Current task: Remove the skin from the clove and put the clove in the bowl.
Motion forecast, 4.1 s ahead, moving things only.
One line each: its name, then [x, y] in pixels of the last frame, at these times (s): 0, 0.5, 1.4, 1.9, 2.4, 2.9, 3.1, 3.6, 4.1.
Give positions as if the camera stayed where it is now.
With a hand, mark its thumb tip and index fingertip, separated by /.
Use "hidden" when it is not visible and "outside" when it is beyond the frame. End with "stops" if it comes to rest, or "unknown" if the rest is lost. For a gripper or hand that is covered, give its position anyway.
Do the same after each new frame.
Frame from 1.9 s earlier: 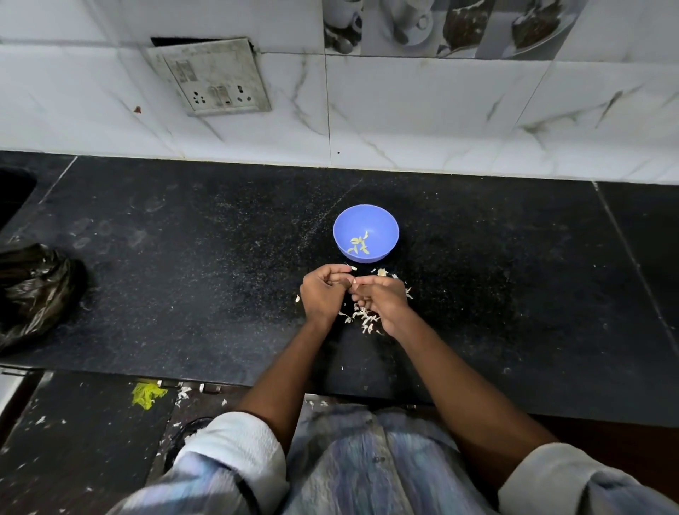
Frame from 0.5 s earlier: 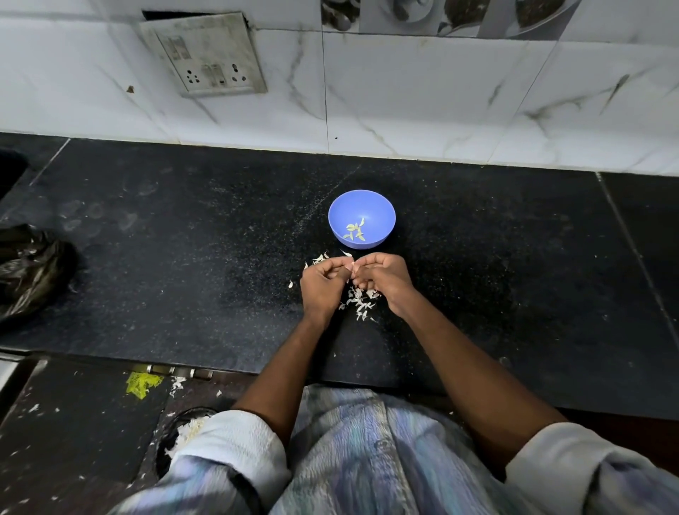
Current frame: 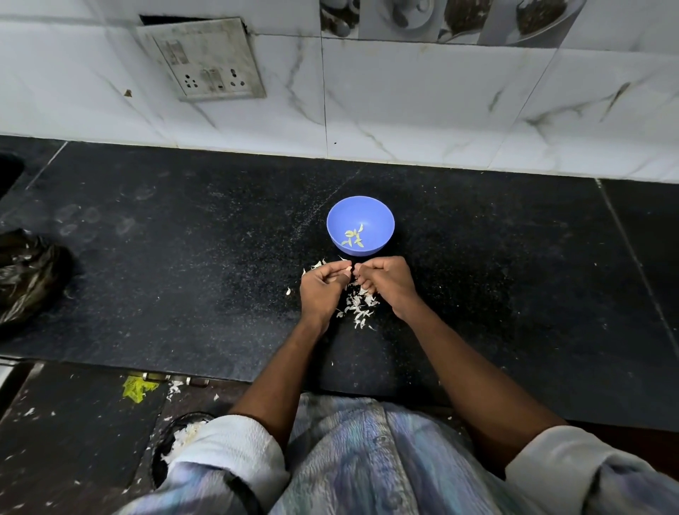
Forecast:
left hand: [346, 277]/[347, 266] [341, 277]/[349, 270] [347, 277]/[348, 275] [350, 283]/[349, 279] [348, 278]/[351, 273] [348, 285]/[352, 275] [346, 282]/[349, 273] [347, 282]/[353, 279] [349, 279]/[352, 274]
right hand: [358, 269]/[358, 277] [355, 273]/[353, 270] [358, 280]/[355, 281] [360, 288]/[356, 289] [355, 281]/[356, 281] [362, 283]/[356, 284] [362, 285]/[357, 286] [361, 279]/[358, 279] [359, 280]/[357, 281]

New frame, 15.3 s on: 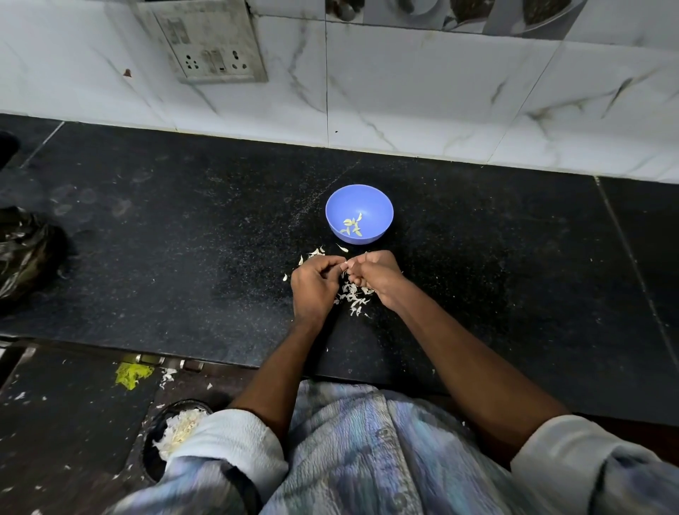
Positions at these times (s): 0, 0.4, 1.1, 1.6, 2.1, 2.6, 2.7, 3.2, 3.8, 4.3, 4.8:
left hand: [340, 267]/[343, 262] [342, 262]/[343, 259] [342, 266]/[344, 262] [333, 263]/[338, 261] [343, 260]/[339, 252] [333, 263]/[339, 258] [333, 262]/[339, 259] [334, 262]/[338, 262] [340, 261]/[342, 262] [339, 257]/[339, 248] [338, 260]/[335, 250]
right hand: [353, 269]/[346, 271] [353, 261]/[348, 263] [358, 268]/[354, 268] [344, 273]/[338, 271] [356, 265]/[354, 267] [353, 265]/[349, 266] [356, 261]/[349, 272] [348, 264]/[351, 274] [351, 268]/[348, 268] [358, 258]/[352, 259] [348, 258]/[351, 266]

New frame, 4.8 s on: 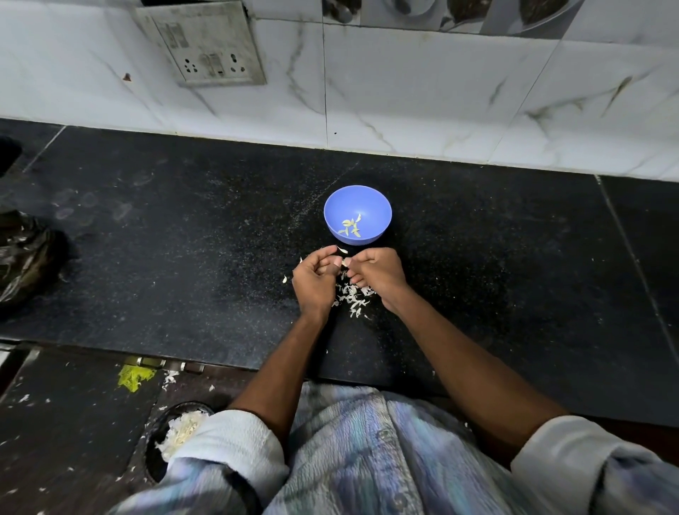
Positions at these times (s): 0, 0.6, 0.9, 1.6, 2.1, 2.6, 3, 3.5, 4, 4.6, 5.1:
small garlic clove: [345, 262] [341, 265] [345, 262] [347, 260] [348, 261] [347, 260] [348, 261] [351, 263] [357, 231] hidden hidden
left hand: [337, 262]/[334, 251] [334, 264]/[331, 253] [340, 267]/[339, 259] [340, 265]/[341, 256] [344, 267]/[347, 264] [341, 267]/[346, 263] [346, 264]/[344, 261] [337, 265]/[342, 260] [350, 266]/[353, 258] [288, 276]/[298, 261] [285, 278]/[295, 269]
right hand: [347, 260]/[350, 268] [345, 274]/[345, 272] [355, 267]/[349, 267] [356, 266]/[350, 265] [354, 265]/[351, 266] [353, 266]/[347, 254] [352, 263]/[348, 259] [356, 260]/[351, 261] [360, 233]/[359, 235] [338, 267]/[328, 262] [324, 276]/[316, 272]

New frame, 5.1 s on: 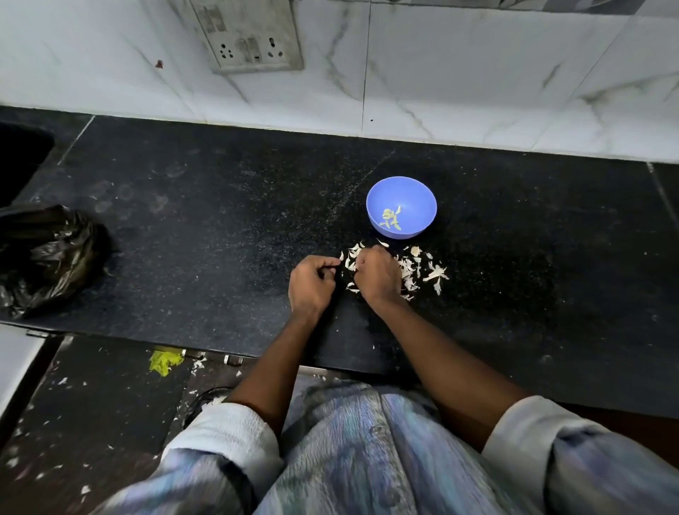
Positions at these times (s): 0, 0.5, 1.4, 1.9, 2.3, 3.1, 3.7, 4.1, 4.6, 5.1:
small garlic clove: hidden hidden [360, 267] [369, 264] [361, 260] [384, 257] [390, 254] [394, 258] [387, 259] [391, 253]
left hand: [328, 273]/[338, 263] [354, 271]/[353, 266] [322, 258]/[333, 251] [366, 265]/[368, 259] [352, 266]/[358, 259] [382, 262]/[388, 256] [381, 256]/[389, 247] [392, 256]/[395, 258] [379, 260]/[384, 255] [377, 259]/[384, 252]
right hand: [368, 271]/[359, 267] [361, 274]/[355, 267] [369, 274]/[358, 274] [373, 264]/[371, 263] [372, 267]/[370, 263] [386, 257]/[385, 263] [401, 258]/[396, 258] [399, 264]/[395, 265] [397, 270]/[397, 260] [397, 266]/[392, 263]

